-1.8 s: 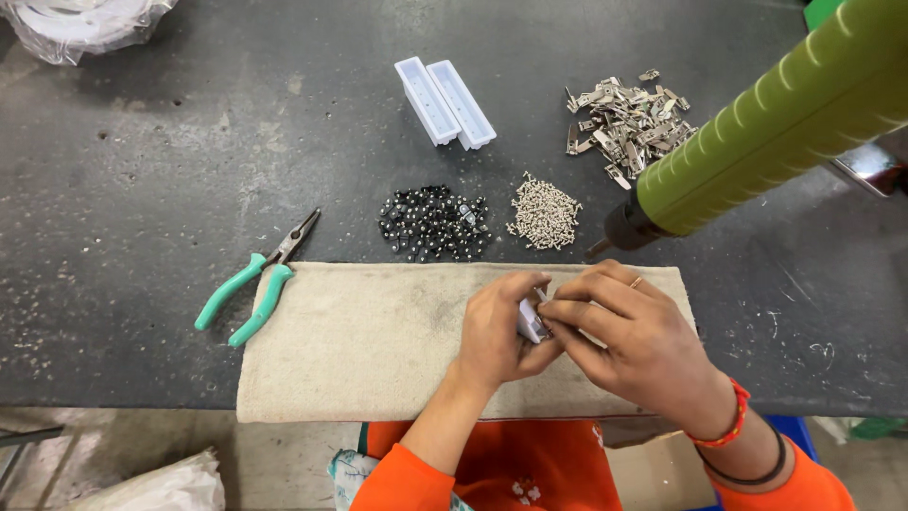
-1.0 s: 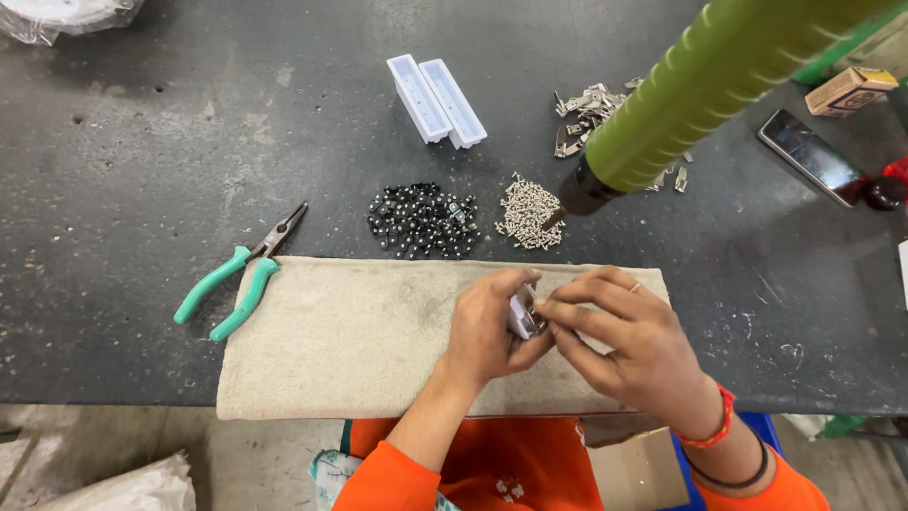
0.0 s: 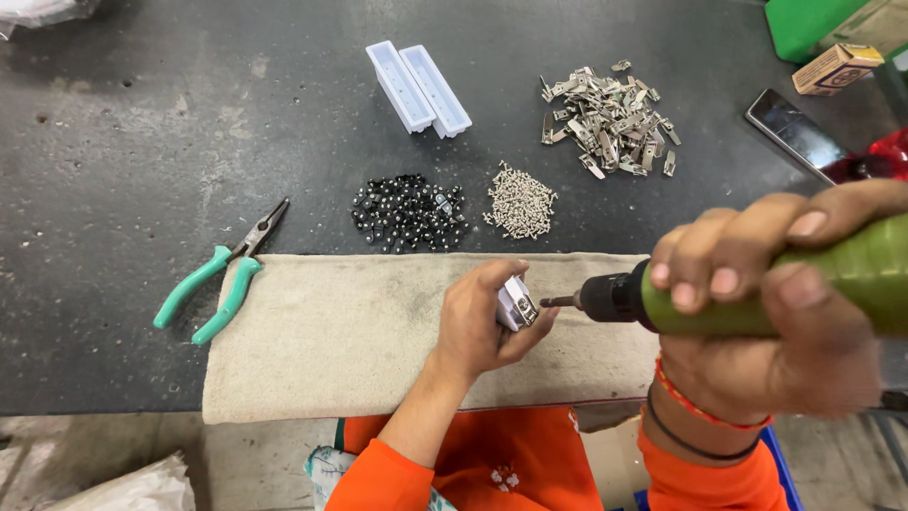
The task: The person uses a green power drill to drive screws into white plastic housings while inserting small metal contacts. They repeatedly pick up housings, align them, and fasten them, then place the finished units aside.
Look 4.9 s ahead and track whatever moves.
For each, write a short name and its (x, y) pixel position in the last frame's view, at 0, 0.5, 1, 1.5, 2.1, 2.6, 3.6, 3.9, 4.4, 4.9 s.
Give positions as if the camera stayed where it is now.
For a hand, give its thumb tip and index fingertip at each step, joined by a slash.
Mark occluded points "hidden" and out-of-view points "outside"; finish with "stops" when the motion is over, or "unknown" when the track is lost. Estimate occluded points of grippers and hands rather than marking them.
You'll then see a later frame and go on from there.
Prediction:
green power drill: (773, 288) (761, 282) (754, 289) (746, 303) (811, 168) (647, 114) (647, 114) (780, 88) (780, 249) (768, 258)
white plastic housing with metal contacts: (516, 304) (517, 305) (518, 303) (513, 292) (514, 302) (522, 284) (514, 321) (505, 320) (512, 310) (515, 304)
left hand: (555, 307)/(520, 264) (555, 307)/(521, 265) (560, 316)/(527, 265) (573, 314)/(538, 266) (560, 301)/(517, 244) (548, 285)/(525, 241) (560, 309)/(522, 265) (543, 316)/(496, 282) (550, 315)/(503, 275) (550, 315)/(508, 270)
right hand: (803, 281)/(801, 250) (745, 278)/(757, 252) (735, 283)/(755, 250) (754, 304)/(767, 255) (640, 294)/(661, 239) (546, 290)/(559, 278) (639, 283)/(661, 240) (730, 115)/(797, 17) (785, 243)/(812, 204) (791, 259)/(805, 207)

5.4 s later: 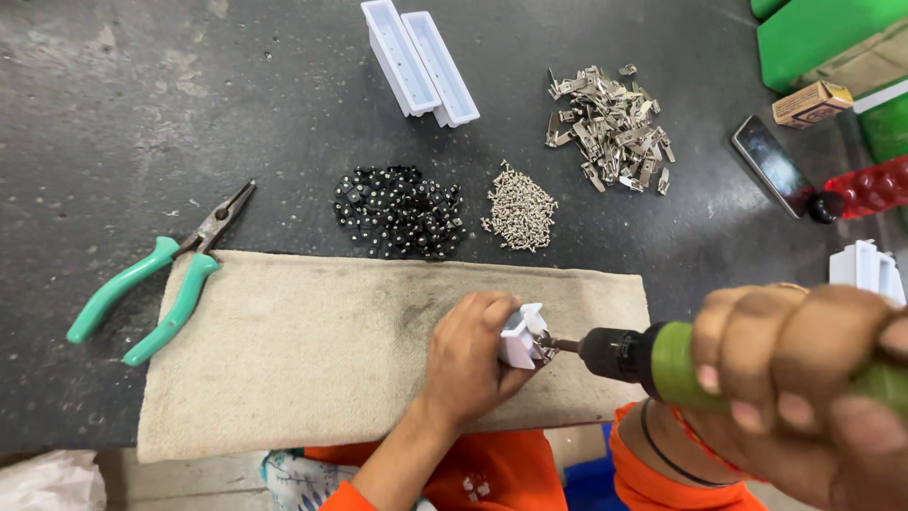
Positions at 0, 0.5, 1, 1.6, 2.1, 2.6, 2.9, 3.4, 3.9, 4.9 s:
green power drill: (773, 373) (892, 318) (682, 3) (682, 3) (682, 3) (682, 3) (682, 3) (682, 3) (682, 3) (692, 150)
white plastic housing with metal contacts: (525, 336) (511, 352) (508, 357) (530, 369) (793, 311) (833, 295) (851, 306) stops
white plastic housing: (400, 57) (400, 57) (400, 57) (400, 57) (400, 57) (400, 57) (400, 57) (372, 55) (453, 300) (524, 366)
left hand: (538, 350)/(515, 300) (526, 353)/(499, 308) (501, 349)/(471, 301) (487, 353)/(479, 307) (589, 508)/(592, 450) (483, 394)/(467, 367) (336, 408)/(305, 400) (392, 129)/(382, 102) (427, 221)/(443, 243) (537, 307)/(528, 294)
right hand: (859, 410)/(903, 331) (841, 429)/(823, 273) (510, 372)/(528, 348) (516, 412)/(551, 345) (770, 325)/(788, 344) (793, 309)/(831, 316) (731, 290)/(747, 296) (610, 297)/(612, 292) (606, 299)/(603, 297) (746, 284)/(776, 207)

